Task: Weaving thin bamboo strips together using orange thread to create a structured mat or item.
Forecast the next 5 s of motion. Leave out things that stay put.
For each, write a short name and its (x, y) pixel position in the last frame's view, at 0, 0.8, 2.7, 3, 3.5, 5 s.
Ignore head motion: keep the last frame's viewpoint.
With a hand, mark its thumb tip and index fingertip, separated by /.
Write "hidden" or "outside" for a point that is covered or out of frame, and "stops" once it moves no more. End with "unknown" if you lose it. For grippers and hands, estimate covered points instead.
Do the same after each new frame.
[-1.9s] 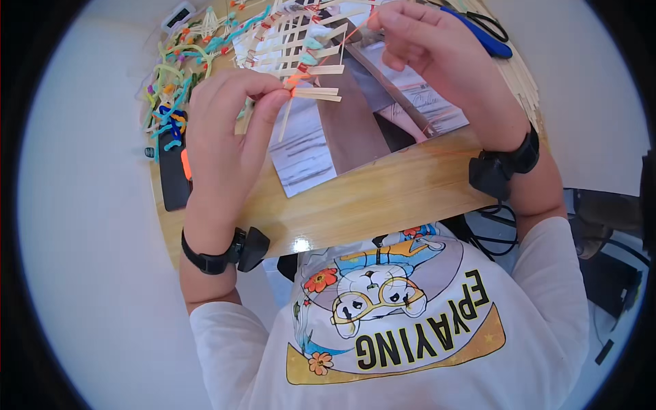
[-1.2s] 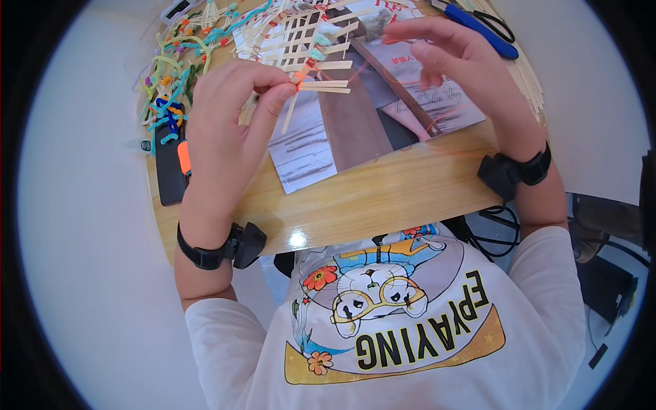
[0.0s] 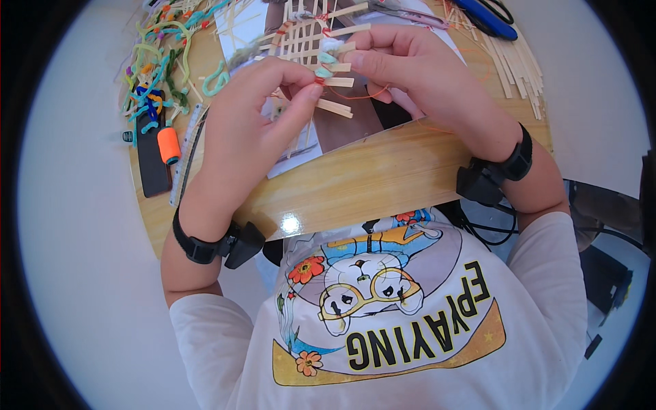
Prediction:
woven bamboo strip mat: (301, 46) (285, 47) (297, 46) (277, 56) (277, 55) (294, 47)
length of orange thread: (364, 96) (327, 81) (363, 92) (374, 61) (410, 45) (452, 57)
left hand: (316, 94)/(309, 82) (308, 92)/(298, 86) (303, 92)/(296, 82) (281, 90)/(277, 83) (284, 99)/(280, 94) (301, 86)/(291, 82)
right hand: (349, 64)/(341, 70) (345, 89)/(344, 75) (354, 69)/(353, 70) (401, 56)/(403, 56) (461, 53)/(451, 32) (519, 67)/(512, 61)

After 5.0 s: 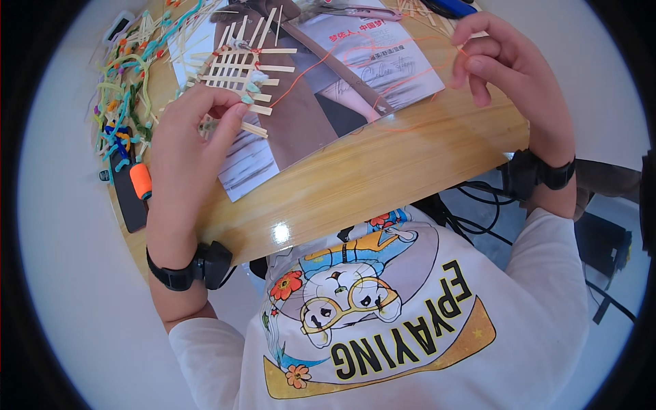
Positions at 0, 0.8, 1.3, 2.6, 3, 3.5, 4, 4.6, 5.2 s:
woven bamboo strip mat: (229, 72) (218, 62) (206, 67) (238, 70) (229, 69) (220, 70) (224, 71) (226, 82) (238, 85)
length of orange thread: (395, 53) (252, 93) (242, 103) (251, 125) (248, 139) (258, 171) (266, 152) hidden hidden
left hand: (240, 111)/(231, 108) (207, 106)/(211, 90) (194, 108)/(194, 84) (188, 85)/(196, 72) (186, 101)/(188, 80) (192, 110)/(178, 101) (204, 111)/(188, 101) (211, 134)/(210, 109) (224, 140)/(213, 125)
right hand: (472, 55)/(464, 48) (258, 58)/(250, 63) (245, 97)/(244, 104) (266, 112)/(260, 111) (256, 137)/(254, 129) (271, 155)/(265, 155) (271, 142)/(265, 135) (249, 121)/(221, 121) (263, 137)/(256, 132)

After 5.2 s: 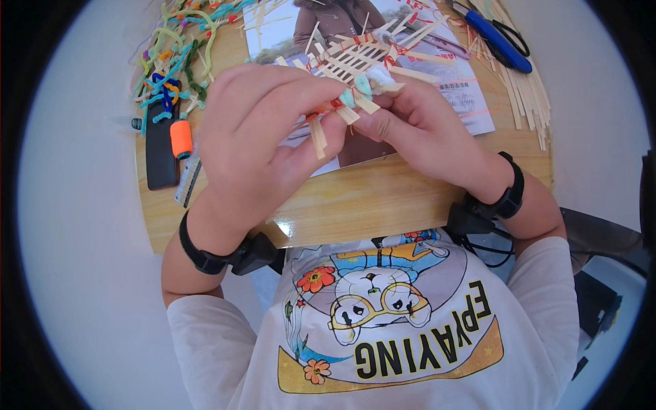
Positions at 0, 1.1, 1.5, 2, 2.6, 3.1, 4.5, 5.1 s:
woven bamboo strip mat: (348, 64) (339, 62) (335, 72) (326, 66) (319, 45) (325, 39) (353, 92) (271, 17)
length of orange thread: hidden (417, 101) (412, 113) (333, 61) (328, 55) hidden (349, 67) (419, 81)
left hand: (317, 110)/(328, 90) (299, 68)/(286, 56) (308, 74)/(298, 59) (304, 76)/(297, 62) (295, 70)/(282, 47) (299, 76)/(296, 38) (312, 68)/(309, 48) (229, 23)/(221, 10)
right hand: (353, 120)/(343, 115) (467, 18)/(457, 15) (398, 62)/(396, 54) (355, 72)/(356, 63) (341, 77)/(354, 68) (330, 63)/(327, 71) (361, 63)/(372, 53) (549, 40)/(552, 31)

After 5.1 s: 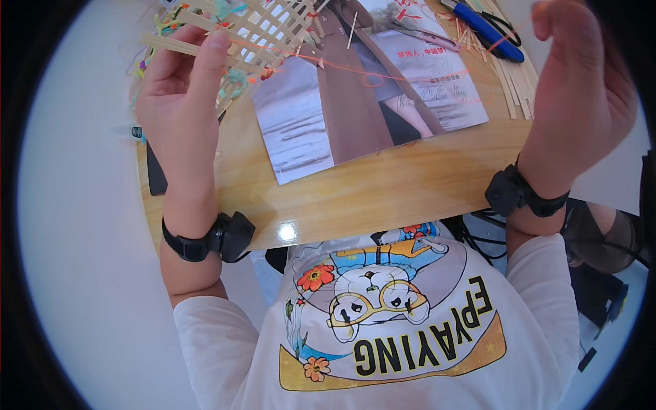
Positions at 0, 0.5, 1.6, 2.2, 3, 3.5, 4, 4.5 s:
woven bamboo strip mat: (256, 29) (212, 23) (323, 78) (304, 32) (323, 52) (324, 60) (315, 52) (309, 51)
length of orange thread: (390, 78) (376, 69) (291, 49) (352, 96) (346, 107) (356, 111) (348, 102) (365, 101)
left hand: (217, 37)/(209, 25) (216, 42)/(199, 29) (290, 63)/(290, 43) (273, 75)/(279, 42) (310, 91)/(300, 53) (299, 97)/(301, 67) (283, 85)/(283, 65) (281, 85)/(288, 70)
right hand: (514, 22)/(519, 13) (494, 5)/outside (330, 55)/(310, 36) (339, 74)/(323, 51) (335, 80)/(332, 91) (359, 69)/(356, 98) (353, 98)/(351, 119) (374, 94)/(366, 96)

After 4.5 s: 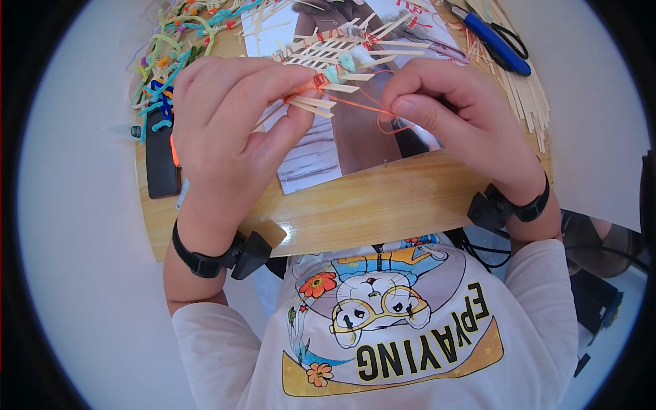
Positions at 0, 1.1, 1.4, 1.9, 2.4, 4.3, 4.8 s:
woven bamboo strip mat: (323, 57) (348, 80) (341, 74) (287, 62) (275, 59) (317, 66) (330, 89)
length of orange thread: (379, 113) (385, 143) (390, 139) (377, 123) (384, 120) (423, 120) (395, 122)
left hand: (290, 92)/(300, 77) (315, 110)/(329, 91) (311, 108)/(324, 96) (263, 88)/(261, 75) (257, 93)/(256, 79) (288, 106)/(296, 96) (316, 152)/(330, 154)
right hand: (389, 107)/(380, 108) (377, 96)/(379, 61) (393, 81)/(400, 56) (419, 79)/(411, 65) (444, 85)/(438, 72) (481, 118)/(461, 102) (481, 117)/(464, 107)

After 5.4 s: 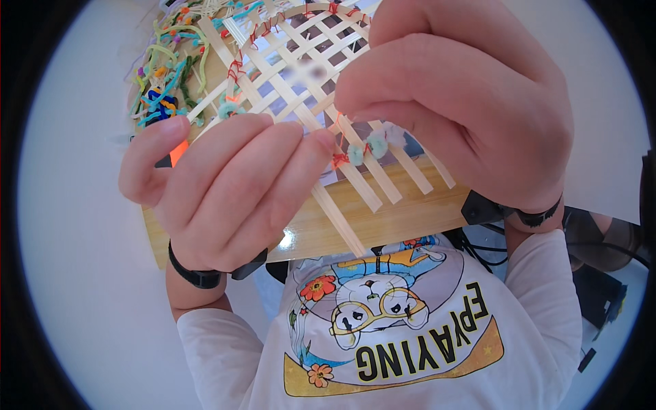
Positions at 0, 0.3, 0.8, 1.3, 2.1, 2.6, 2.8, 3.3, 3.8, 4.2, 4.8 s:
length of orange thread: (339, 125) (342, 113) (442, 177) (431, 187) (340, 113) (348, 112) (358, 108) (347, 129) (339, 127) (338, 130) (346, 127)
left hand: (309, 151)/(313, 141) (304, 151)/(312, 138) (288, 171)/(296, 166) (283, 161)/(312, 143) (301, 147)/(315, 130) (303, 147)/(319, 134) (299, 145)/(318, 133) (304, 143)/(325, 134) (301, 148)/(323, 135) (310, 140)/(323, 130) (307, 145)/(327, 133)
right hand: (409, 108)/(392, 105) (408, 127)/(394, 122) outside/(467, 409) (508, 392)/(497, 387) (378, 140)/(372, 110) (391, 146)/(384, 115) (399, 150)/(391, 114) (382, 150)/(372, 117) (369, 134)/(362, 101) (371, 133)/(362, 96) (368, 117)/(358, 82)

